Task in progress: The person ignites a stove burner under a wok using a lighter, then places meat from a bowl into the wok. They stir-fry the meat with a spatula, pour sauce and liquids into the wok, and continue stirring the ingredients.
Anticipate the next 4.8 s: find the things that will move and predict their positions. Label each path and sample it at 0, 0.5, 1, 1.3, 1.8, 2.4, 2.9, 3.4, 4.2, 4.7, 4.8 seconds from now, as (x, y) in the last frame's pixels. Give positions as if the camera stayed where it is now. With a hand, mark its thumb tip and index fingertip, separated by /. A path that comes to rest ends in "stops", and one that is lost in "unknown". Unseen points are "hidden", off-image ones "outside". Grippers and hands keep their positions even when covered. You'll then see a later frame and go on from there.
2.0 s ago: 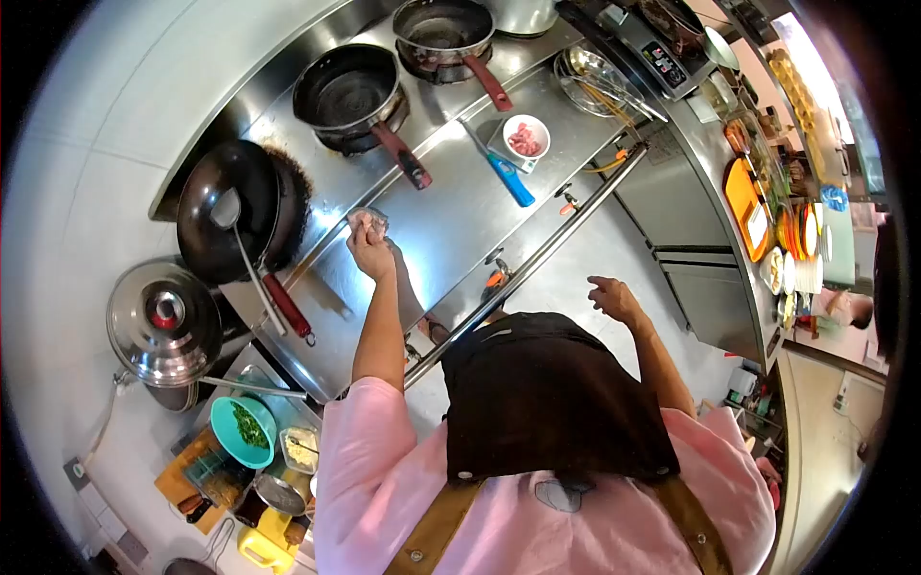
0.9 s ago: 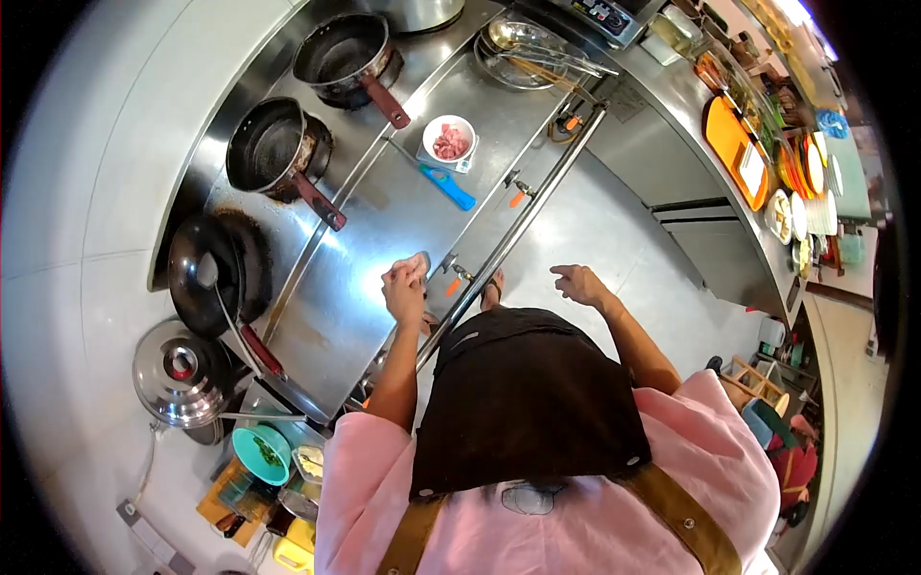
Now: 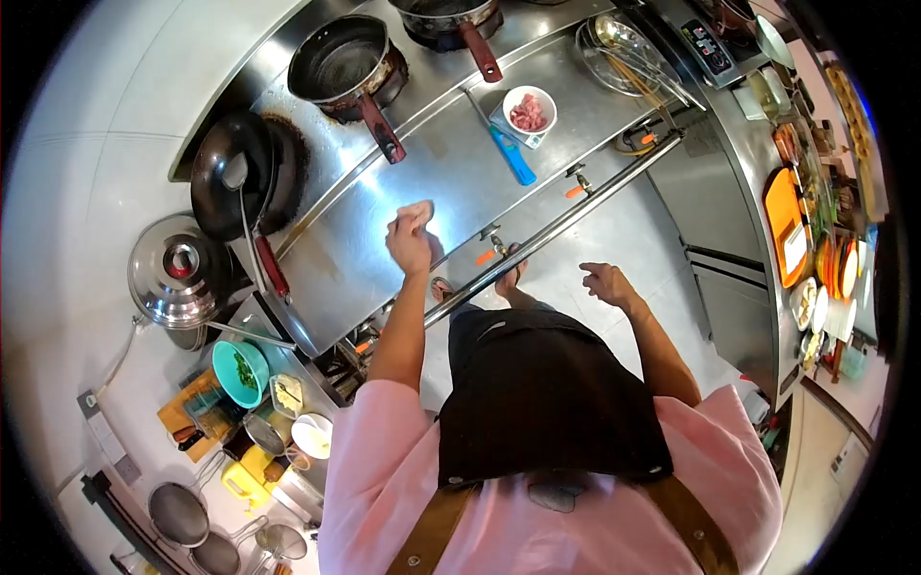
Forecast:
pink cloth: (416, 216) (408, 270) (368, 455) (372, 499) (398, 499) (356, 424) (308, 326) stops
blue long-neck lighter: (511, 154) (511, 154) (511, 154) (511, 154) (511, 154) (511, 154) (510, 151) (481, 178) (303, 155) (310, 148) (310, 148)
gas valve handle: (363, 346) (363, 346) (363, 346) (363, 346) (363, 346) (363, 346) (364, 342) (365, 338) (381, 329) (370, 334) (371, 333)
left hand: (417, 229)/(413, 216) (402, 283)/(397, 272) (358, 476)/(351, 462) (372, 513)/(374, 507) (398, 511)/(398, 507) (330, 438)/(327, 432) (344, 345)/(333, 341) (372, 350)/(362, 344) (382, 343)/(376, 339) (370, 347)/(369, 346) (372, 347)/(371, 345)
right hand: (590, 280)/(584, 267) (573, 306)/(568, 292) (475, 365)/(466, 350) (438, 396)/(431, 383) (444, 401)/(437, 389) (459, 345)/(451, 333) (526, 188)/(532, 170) (481, 208)/(477, 179) (289, 178)/(290, 165) (298, 168)/(297, 159) (302, 166)/(299, 157)

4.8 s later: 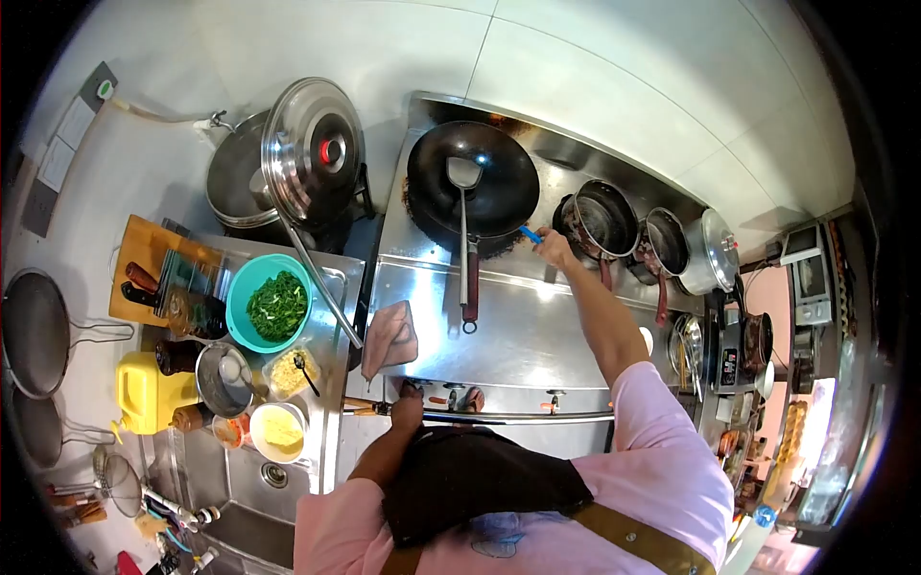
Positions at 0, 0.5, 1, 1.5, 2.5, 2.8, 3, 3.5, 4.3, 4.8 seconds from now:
blue long-neck lighter: (530, 234) (548, 316) (594, 356) (595, 364) stops
gas valve handle: (410, 388) (420, 396) (418, 394) (443, 398) (432, 396) (436, 397) (436, 397) (441, 399) (401, 406) (398, 403)
left hand: (418, 403)/(415, 400) (420, 406)/(418, 400) (427, 407)/(415, 399) (449, 411)/(447, 400) (441, 404)/(433, 408) (445, 406)/(440, 407) (444, 407)/(440, 406) (454, 404)/(450, 398) (405, 412)/(406, 409) (403, 414)/(404, 413)
right hand: (536, 248)/(536, 238) (548, 331)/(564, 318) (599, 375)/(618, 364) (608, 410)/(624, 397) (580, 448)/(588, 439) (575, 451)/(580, 442) (575, 450)/(581, 441) (576, 440)/(578, 431) (464, 296)/(468, 299) (475, 293)/(475, 294)

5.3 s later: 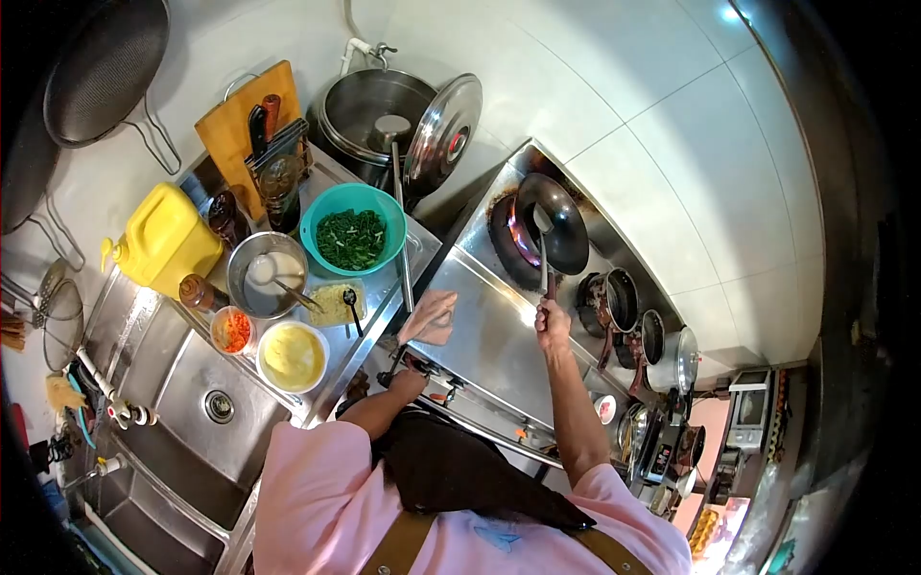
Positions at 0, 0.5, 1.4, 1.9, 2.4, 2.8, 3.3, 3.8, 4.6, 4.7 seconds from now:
long metal spatula: (544, 256) (543, 255) (549, 256) (549, 256) (548, 255) (546, 257) (543, 256) (535, 257) (579, 279) (574, 272)
gas valve handle: (417, 374) (416, 372) (445, 394) (447, 390) (446, 389) (446, 389) (444, 390) (430, 385) hidden hidden
left hand: (415, 389)/(413, 389) (417, 387)/(416, 384) (437, 403)/(437, 399) (438, 402)/(437, 399) (440, 400)/(437, 400) (439, 400)/(436, 401) (435, 407)/(438, 399) (434, 399)/(434, 387) (540, 309)/(533, 316) (540, 307)/(531, 314)
right hand: (544, 300)/(542, 302) (544, 299)/(544, 301) (549, 297)/(548, 299) (548, 297)/(547, 297) (547, 297)/(548, 298) (546, 298)/(546, 299) (542, 303)/(542, 304) (543, 275)/(549, 282) (634, 305)/(636, 313) (619, 306)/(616, 310)

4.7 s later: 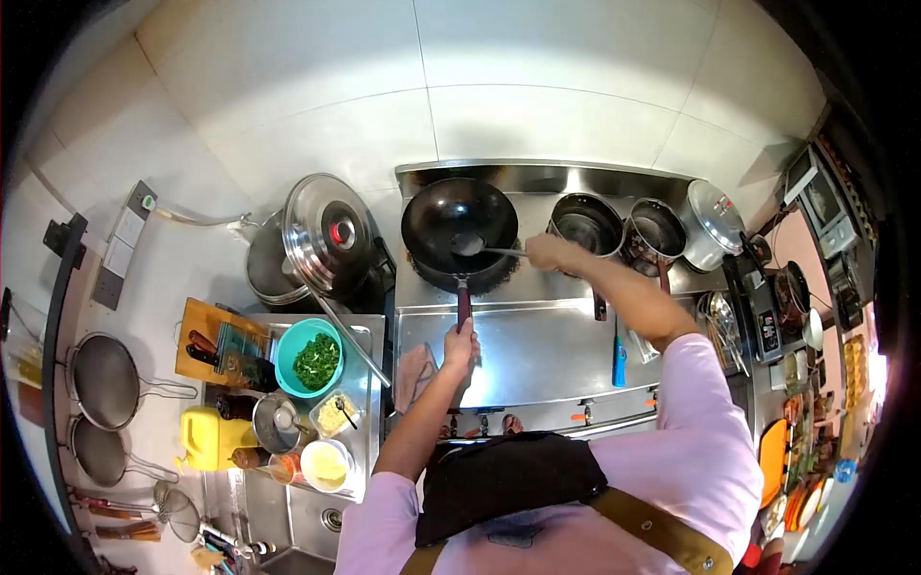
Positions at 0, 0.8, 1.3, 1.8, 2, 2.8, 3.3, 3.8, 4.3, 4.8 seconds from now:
long metal spatula: (501, 250) (370, 299) (336, 489) (453, 288) (496, 255) (474, 261) (471, 258) (488, 277) stops
steel bowl of lard: (278, 421) (278, 421) (278, 421) (278, 421) (278, 421) hidden hidden hidden hidden (417, 335)
left hand: (470, 318)/(472, 326) (435, 468)/(429, 465) (408, 461)/(407, 458) (291, 459)/(297, 457) (284, 447)/(291, 442) (382, 389)/(379, 387) (470, 376)/(466, 371) (546, 375)/(543, 370) (513, 383)/(511, 377) (414, 389)/(414, 391)
right hand: (539, 259)/(542, 264) (421, 321)/(418, 312) (359, 478)/(349, 471) (449, 351)/(446, 350) (483, 317)/(488, 323) (505, 314)/(505, 304) (510, 315)/(513, 293) (529, 368)/(523, 368) (488, 439)/(471, 418) (476, 385)/(480, 388)

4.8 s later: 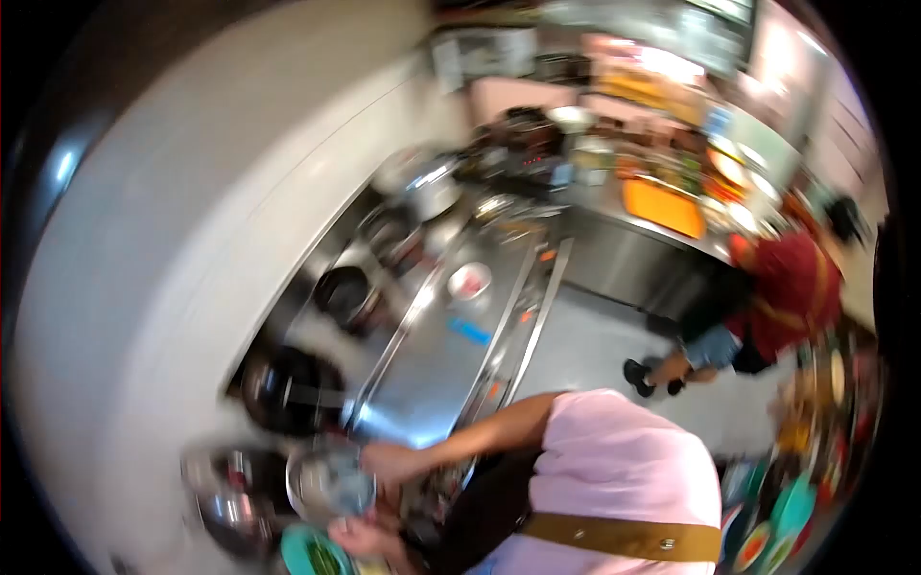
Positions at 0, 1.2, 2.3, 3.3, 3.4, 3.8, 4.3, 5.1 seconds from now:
steel bowl of lard: (331, 482) (303, 489) (304, 482) (279, 464) (274, 463) (278, 473) (271, 467) (274, 465)
small metal ladle: hidden (304, 468) (329, 475) (283, 415) (276, 395) (297, 366) (292, 360) (308, 357)
left hand: (343, 514)/(348, 514) (297, 528)/(297, 536) (280, 517)/(278, 524) (266, 484)/(266, 490) (264, 484)/(265, 491) (269, 497)/(269, 502) (264, 490)/(264, 497) (267, 487)/(267, 493)
right hand: (368, 472)/(375, 470) (311, 463)/(289, 466) (332, 461)/(329, 457) (275, 413)/(280, 421) (275, 396)/(279, 403) (312, 372)/(307, 369) (313, 368)/(304, 362) (316, 358)/(319, 358)

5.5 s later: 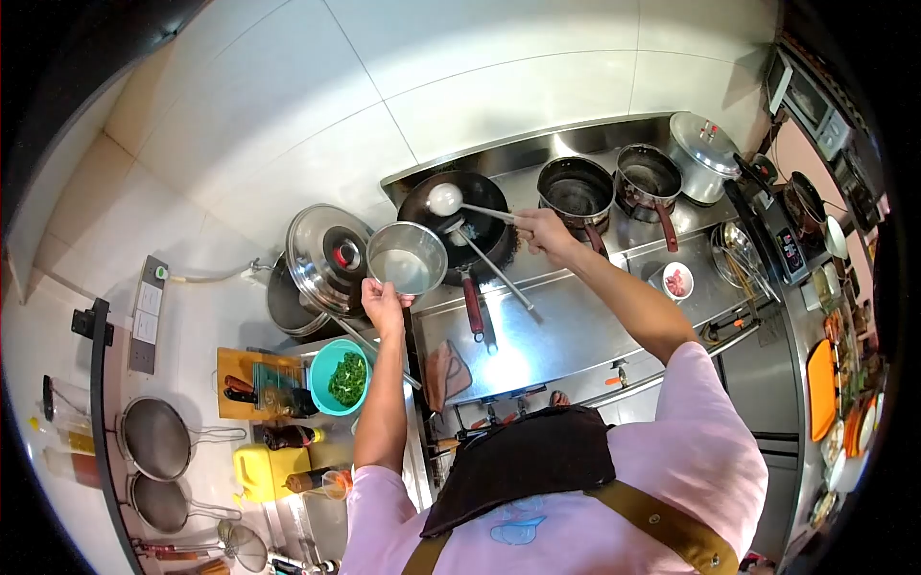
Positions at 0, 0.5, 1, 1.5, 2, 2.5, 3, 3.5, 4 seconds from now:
steel bowl of lard: (406, 260) (424, 263) (407, 258) (400, 273) (404, 276) (393, 286) (299, 441) (309, 447) (320, 443)
small metal ladle: (472, 207) (446, 273) (440, 239) (488, 215) (493, 212) (405, 282) (318, 435) (312, 434) (321, 432)
left hand: (388, 282)/(383, 288) (394, 284)/(387, 290) (391, 269)/(386, 276) (381, 288)/(375, 293) (385, 294)/(379, 298) (380, 315)/(376, 321) (310, 468)/(311, 474) (321, 465)/(323, 470) (337, 462)/(346, 463)
right hand: (518, 221)/(509, 222) (486, 271)/(484, 268) (487, 234)/(490, 241) (514, 239)/(511, 231) (522, 219)/(520, 225) (457, 271)/(459, 285) (436, 328)/(431, 338) (448, 317)/(447, 325) (508, 291)/(505, 277)

